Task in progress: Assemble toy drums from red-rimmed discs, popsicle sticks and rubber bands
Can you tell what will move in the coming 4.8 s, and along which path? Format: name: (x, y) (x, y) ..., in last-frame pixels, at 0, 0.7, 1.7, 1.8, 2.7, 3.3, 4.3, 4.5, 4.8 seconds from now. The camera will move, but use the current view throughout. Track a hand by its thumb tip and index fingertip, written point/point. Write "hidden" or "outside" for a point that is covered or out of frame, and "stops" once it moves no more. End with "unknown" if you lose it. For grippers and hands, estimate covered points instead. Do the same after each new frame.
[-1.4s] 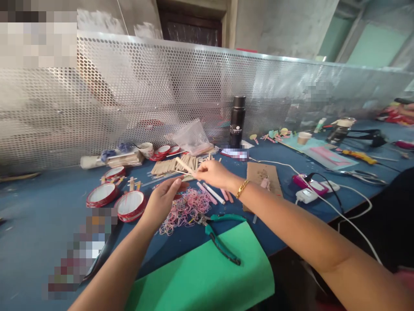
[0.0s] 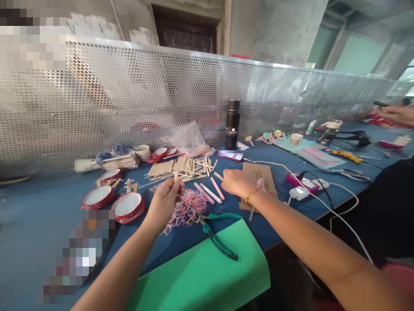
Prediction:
wooden popsicle sticks: (176, 180) (187, 190) (187, 186) (186, 187) (193, 196) stops
peach-pink marker pen: (221, 178) (203, 175) (207, 181) (207, 181) (205, 187) stops
left hand: (183, 181)/(183, 188) (197, 192)/(189, 206) (193, 185)/(196, 189) (193, 187)/(196, 190) (203, 190)/(201, 198) stops
right hand: (225, 182)/(225, 181) (194, 168)/(193, 186) (200, 180)/(197, 181) (200, 180)/(200, 181) (197, 182)/(201, 191) stops

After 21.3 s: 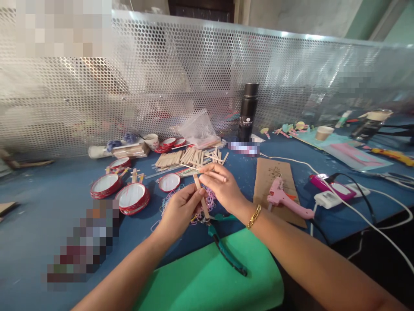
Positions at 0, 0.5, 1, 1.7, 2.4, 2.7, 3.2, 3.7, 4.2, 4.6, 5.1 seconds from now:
wooden popsicle sticks: (201, 195) (196, 188) stops
right hand: (201, 175)/(202, 173) (205, 176)/(208, 183) stops

